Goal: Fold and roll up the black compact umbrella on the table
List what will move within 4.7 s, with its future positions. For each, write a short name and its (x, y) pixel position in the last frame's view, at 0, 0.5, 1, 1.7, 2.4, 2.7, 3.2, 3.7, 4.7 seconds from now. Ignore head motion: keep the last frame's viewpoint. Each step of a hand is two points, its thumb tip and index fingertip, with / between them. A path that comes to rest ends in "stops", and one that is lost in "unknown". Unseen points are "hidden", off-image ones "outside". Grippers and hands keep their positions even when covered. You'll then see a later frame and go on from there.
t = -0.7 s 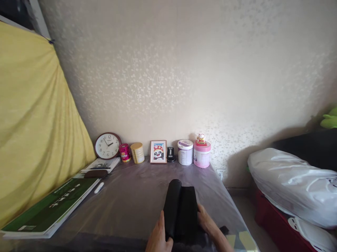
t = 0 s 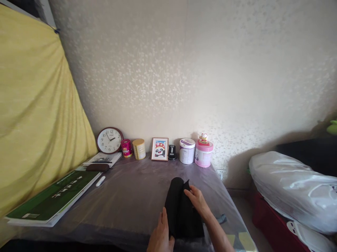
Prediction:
left hand: (166, 240)/(164, 208) (166, 240)/(164, 211) (172, 230)/(172, 216) (166, 238)/(171, 210) (167, 238)/(170, 209) (166, 243)/(169, 208) (164, 246)/(169, 208) (164, 248)/(170, 213) (163, 238)/(166, 216)
right hand: (185, 190)/(184, 192) (170, 190)/(170, 188) (167, 194)/(165, 198) (172, 188)/(167, 187) (175, 184)/(172, 182) (198, 188)/(195, 191) (189, 194)/(189, 195) (174, 186)/(174, 184) (166, 193)/(165, 199)

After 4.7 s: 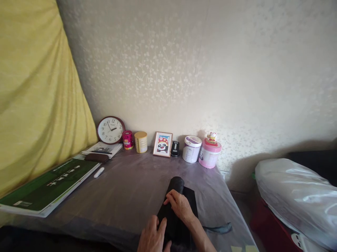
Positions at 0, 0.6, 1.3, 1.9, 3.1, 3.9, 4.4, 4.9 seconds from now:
left hand: (163, 242)/(167, 218) (165, 240)/(168, 211) (164, 249)/(167, 209) (163, 250)/(168, 208) (160, 250)/(166, 210) (160, 249)/(162, 213) (161, 243)/(162, 212) (162, 244)/(162, 213)
right hand: (169, 194)/(167, 200) (170, 195)/(165, 198) (197, 188)/(195, 187) (188, 197)/(188, 194) (168, 197)/(165, 199) (172, 182)/(167, 183) (197, 195)/(194, 195) (187, 202)/(188, 197)

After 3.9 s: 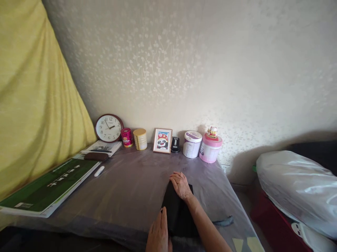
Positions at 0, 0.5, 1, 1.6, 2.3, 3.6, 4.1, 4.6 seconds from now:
left hand: (162, 243)/(163, 209) (163, 238)/(163, 208) (164, 239)/(163, 209) (163, 237)/(162, 208) (162, 239)/(167, 205) (162, 235)/(164, 206) stops
right hand: (172, 178)/(168, 180) (198, 191)/(195, 190) (188, 198)/(189, 193) (173, 193)/(174, 186) (168, 193)/(166, 194) (190, 178)/(188, 175) (188, 190)/(188, 188) (176, 190)/(176, 183)

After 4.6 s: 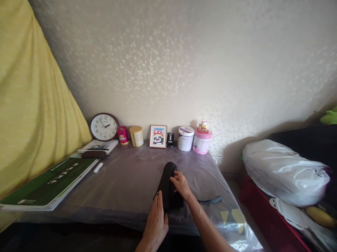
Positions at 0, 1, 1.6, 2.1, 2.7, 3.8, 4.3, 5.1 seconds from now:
left hand: (163, 213)/(160, 193) (162, 211)/(161, 189) (161, 213)/(159, 192) (161, 212)/(159, 191) (160, 209)/(158, 190) stops
right hand: (172, 178)/(172, 172) (163, 182)/(159, 179) (162, 175)/(158, 176) (168, 164)/(165, 163) (178, 174)/(176, 175) (163, 187)/(161, 185) (162, 189)/(160, 189) (163, 194)/(158, 187)

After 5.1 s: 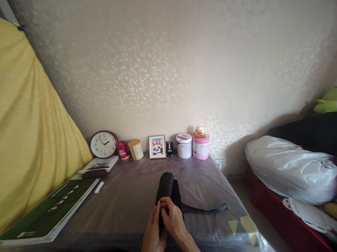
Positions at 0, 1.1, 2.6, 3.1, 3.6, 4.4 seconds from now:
black compact umbrella: (166, 200) (166, 199) (167, 201) (168, 194) (172, 195) (174, 199)
left hand: (162, 225)/(158, 204) (163, 230)/(168, 206) unknown
right hand: (165, 208)/(159, 202) (165, 186)/(173, 178) (165, 182)/(171, 176) (171, 176)/(172, 175) (170, 181)/(173, 179) (172, 183)/(173, 184)

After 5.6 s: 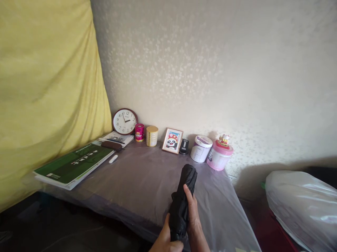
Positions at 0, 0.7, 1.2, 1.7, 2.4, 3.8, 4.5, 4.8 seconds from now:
black compact umbrella: (182, 200) (182, 204) (182, 202) (183, 203) (183, 202) (176, 203) stops
left hand: (181, 246)/(178, 214) (180, 248)/(177, 209) (173, 247)/(172, 207) (176, 248)/(176, 208) (166, 245)/(171, 205) (164, 227)/(174, 204) (162, 232)/(166, 202) (158, 235)/(165, 204)
right hand: (186, 186)/(181, 188) (186, 187)/(181, 190) (182, 189)/(183, 188) (183, 191)/(183, 189) (183, 192)/(183, 191) (181, 200)/(179, 202) (180, 187)/(178, 187) (176, 192)/(173, 188)

